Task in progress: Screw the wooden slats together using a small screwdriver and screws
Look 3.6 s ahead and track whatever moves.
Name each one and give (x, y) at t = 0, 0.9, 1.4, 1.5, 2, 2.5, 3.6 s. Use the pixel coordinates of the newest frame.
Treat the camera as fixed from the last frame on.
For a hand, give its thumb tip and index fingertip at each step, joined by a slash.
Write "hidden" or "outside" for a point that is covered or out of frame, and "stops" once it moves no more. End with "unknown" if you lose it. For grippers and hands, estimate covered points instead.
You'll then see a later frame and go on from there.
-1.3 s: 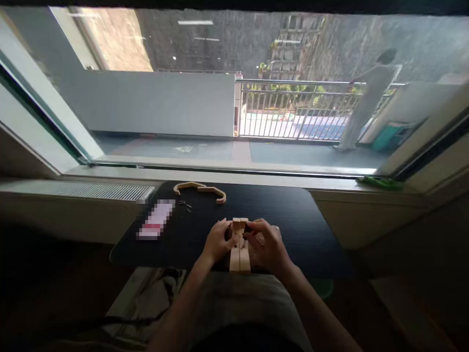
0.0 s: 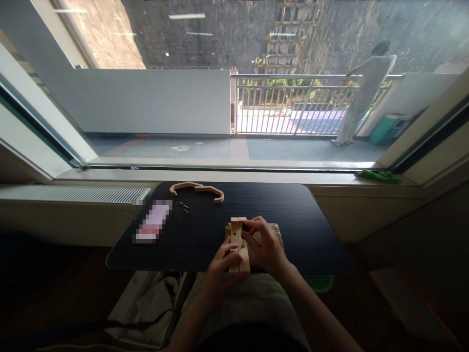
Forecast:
left hand: (244, 273)/(241, 262) (244, 271)/(243, 259) (243, 269)/(244, 259) (243, 268)/(243, 260) (243, 271)/(244, 259) (242, 273)/(242, 260) (246, 263)/(240, 279)

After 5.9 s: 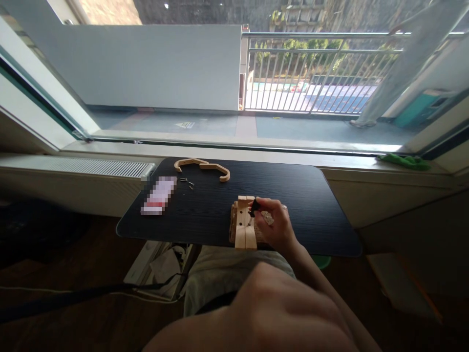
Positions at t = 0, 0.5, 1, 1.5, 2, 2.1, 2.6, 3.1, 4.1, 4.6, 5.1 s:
left hand: outside (223, 205)/(227, 211) (228, 205)/(230, 212) (230, 209)/(238, 200) (229, 209)/(239, 201) (229, 209)/(239, 202) (225, 212)/(234, 209) (227, 213)/(232, 215) (226, 210)/(233, 210) (235, 209)/(239, 200) (234, 210)/(238, 194)
right hand: (257, 213)/(255, 202) (257, 212)/(254, 202) (256, 212)/(255, 202) (256, 212)/(255, 202) (256, 212)/(253, 203) (256, 212)/(253, 203) (256, 213)/(256, 203) (258, 212)/(253, 202) (258, 213)/(252, 209) (257, 211)/(246, 200) (257, 210)/(246, 201)

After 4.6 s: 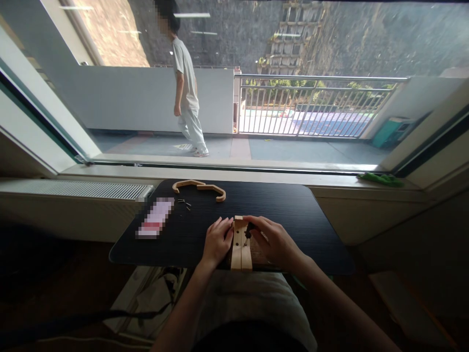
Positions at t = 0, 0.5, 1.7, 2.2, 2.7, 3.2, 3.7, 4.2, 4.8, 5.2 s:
left hand: (231, 229)/(235, 220) (230, 230)/(234, 214) (247, 214)/(251, 217) (244, 210)/(249, 220) (240, 232)/(240, 223) (240, 234)/(238, 223) (240, 235)/(238, 223) (241, 235)/(239, 224) (226, 230)/(228, 233) (227, 232)/(231, 238)
right hand: (252, 231)/(241, 220) (252, 229)/(242, 221) (251, 230)/(241, 221) (253, 232)/(243, 224) (253, 232)/(244, 224) (252, 234)/(255, 233) (249, 232)/(251, 228) (247, 231)/(253, 229) stops

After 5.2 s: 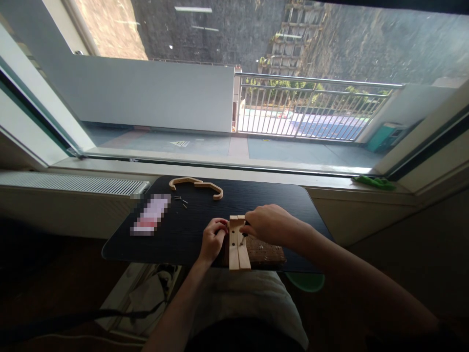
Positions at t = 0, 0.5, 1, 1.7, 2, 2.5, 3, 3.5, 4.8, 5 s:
left hand: (223, 230)/(227, 236) (225, 224)/(227, 224) (226, 222)/(228, 226) (223, 223)/(226, 223) (223, 223)/(225, 221) (220, 227)/(224, 228) (219, 226)/(223, 230) (224, 223)/(225, 222) stops
right hand: (241, 229)/(251, 230) (237, 231)/(244, 231) (244, 236)/(239, 229) (245, 236)/(240, 232) (243, 235)/(242, 231) (242, 234)/(240, 231) (242, 232)/(243, 229) (240, 233)/(242, 228) (245, 230)/(242, 225) (246, 233)/(242, 232)

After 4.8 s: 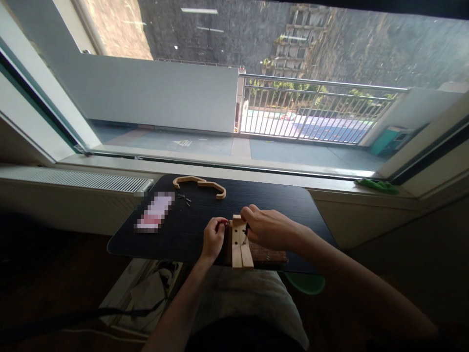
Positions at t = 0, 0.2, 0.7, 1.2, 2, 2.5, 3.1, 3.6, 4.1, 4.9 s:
right hand: (248, 229)/(245, 224) (249, 231)/(245, 231) (249, 231)/(246, 235) (250, 233)/(239, 230) (252, 232)/(241, 229) (252, 232)/(240, 229) (251, 233)/(245, 229) (247, 233)/(246, 228) (240, 232)/(243, 227) (245, 229)/(241, 225)

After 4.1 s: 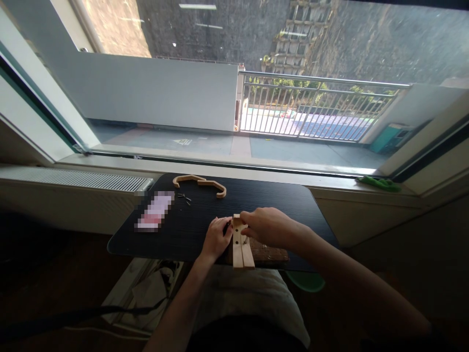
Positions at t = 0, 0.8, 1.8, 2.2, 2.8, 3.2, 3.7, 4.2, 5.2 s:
right hand: (241, 231)/(244, 226) (246, 228)/(242, 225) (246, 232)/(243, 230) (240, 229)/(243, 229) (240, 229)/(246, 226) (242, 227)/(245, 225) (251, 233)/(248, 231) (250, 235)/(247, 230) (247, 232)/(250, 226)

